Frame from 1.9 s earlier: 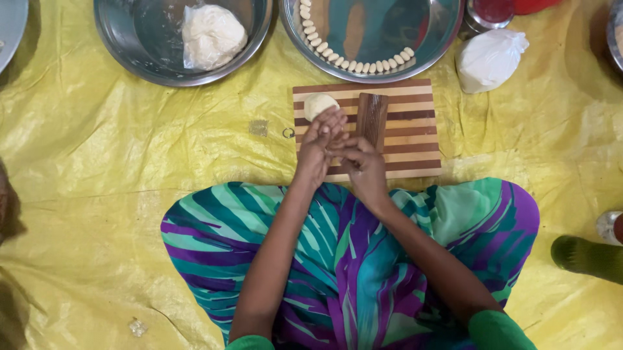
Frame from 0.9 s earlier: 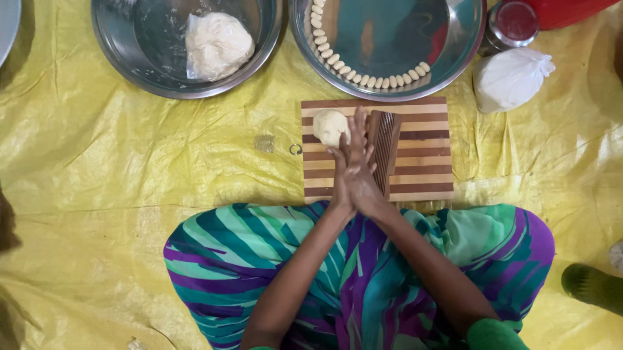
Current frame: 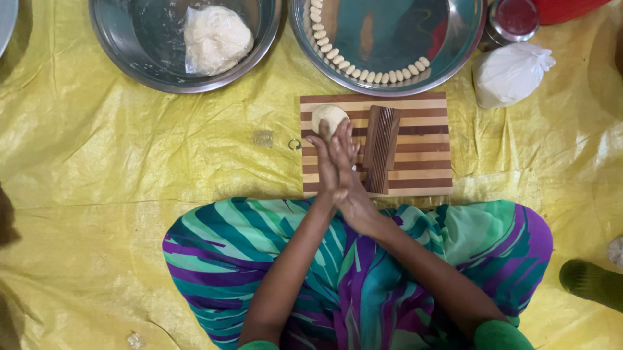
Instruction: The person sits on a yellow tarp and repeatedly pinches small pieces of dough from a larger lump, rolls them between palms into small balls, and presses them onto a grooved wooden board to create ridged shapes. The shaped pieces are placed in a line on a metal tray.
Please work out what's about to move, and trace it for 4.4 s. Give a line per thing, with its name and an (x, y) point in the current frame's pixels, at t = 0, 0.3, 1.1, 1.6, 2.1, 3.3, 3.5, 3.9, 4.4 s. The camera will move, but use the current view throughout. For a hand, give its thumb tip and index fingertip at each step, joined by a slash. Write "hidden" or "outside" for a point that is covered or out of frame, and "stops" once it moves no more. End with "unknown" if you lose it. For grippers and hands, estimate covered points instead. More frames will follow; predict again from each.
small dough piece: hidden hidden hidden hidden (347, 184) (359, 154) (357, 156) (351, 159) (343, 151)
left hand: (311, 143)/(326, 117) (332, 148)/(337, 122) (321, 143)/(340, 120) (327, 147)/(345, 123) (318, 141)/(348, 122) (360, 154)/(362, 148) (355, 156)/(357, 150) (351, 159)/(353, 153) (345, 157)/(349, 152)
right hand: (341, 186)/(340, 139) (349, 166)/(352, 125) (335, 174)/(346, 134) (338, 171)/(341, 139) (350, 144)/(347, 125) (363, 159)/(361, 148) (357, 162)/(358, 153) (356, 159)/(357, 158) (364, 158)/(366, 151)

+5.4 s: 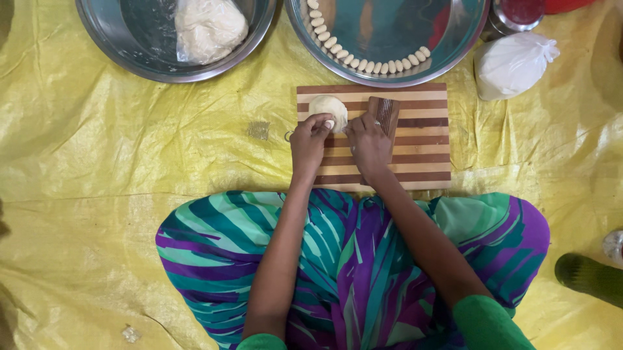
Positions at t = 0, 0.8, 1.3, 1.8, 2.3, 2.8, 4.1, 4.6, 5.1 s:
small dough piece: (329, 124) (338, 127) (334, 130) (330, 157) (325, 187) (335, 188) (404, 153) stops
left hand: (330, 121)/(330, 116) (331, 126)/(328, 111) (327, 115)/(336, 109) (346, 122)/(360, 102) (306, 151)/(327, 99) (301, 135)/(329, 99) (381, 185)/(349, 149) (385, 189)/(354, 157) (392, 178)/(383, 172)
right hand: (345, 128)/(351, 129) (341, 132)/(344, 118) (340, 136)/(342, 125) (347, 148)/(348, 100) (329, 181)/(317, 133) (344, 192)/(339, 133) (399, 160)/(401, 149) (403, 148)/(402, 144) (401, 151)/(407, 143)

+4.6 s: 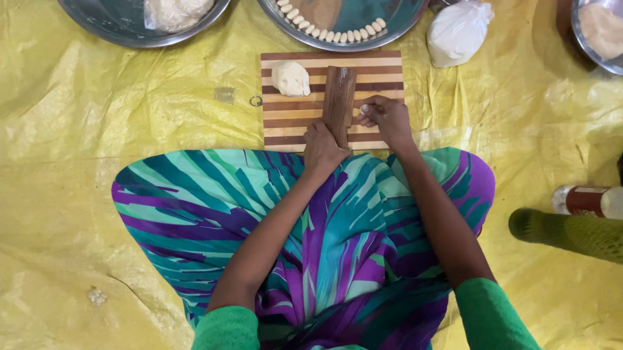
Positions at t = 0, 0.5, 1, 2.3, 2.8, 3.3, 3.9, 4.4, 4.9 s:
small dough piece: (364, 109) (363, 110) (366, 105) (349, 96) (351, 96) (350, 90) (350, 73) (349, 73) (367, 60)
left hand: (349, 151)/(321, 122) (354, 135)/(347, 134) (348, 127)/(347, 136) (349, 130)/(349, 138) (350, 133)/(350, 140) (349, 131)/(349, 139) (348, 130)/(346, 139) (349, 131)/(348, 139) (348, 135)/(346, 143)
right hand: (362, 109)/(362, 107) (361, 112)/(366, 105) (363, 104)/(366, 97) (350, 99)/(349, 90) (356, 101)/(361, 80) (357, 80)/(357, 69) (357, 52)/(353, 48) (360, 77)/(347, 66) (375, 63)/(372, 56)

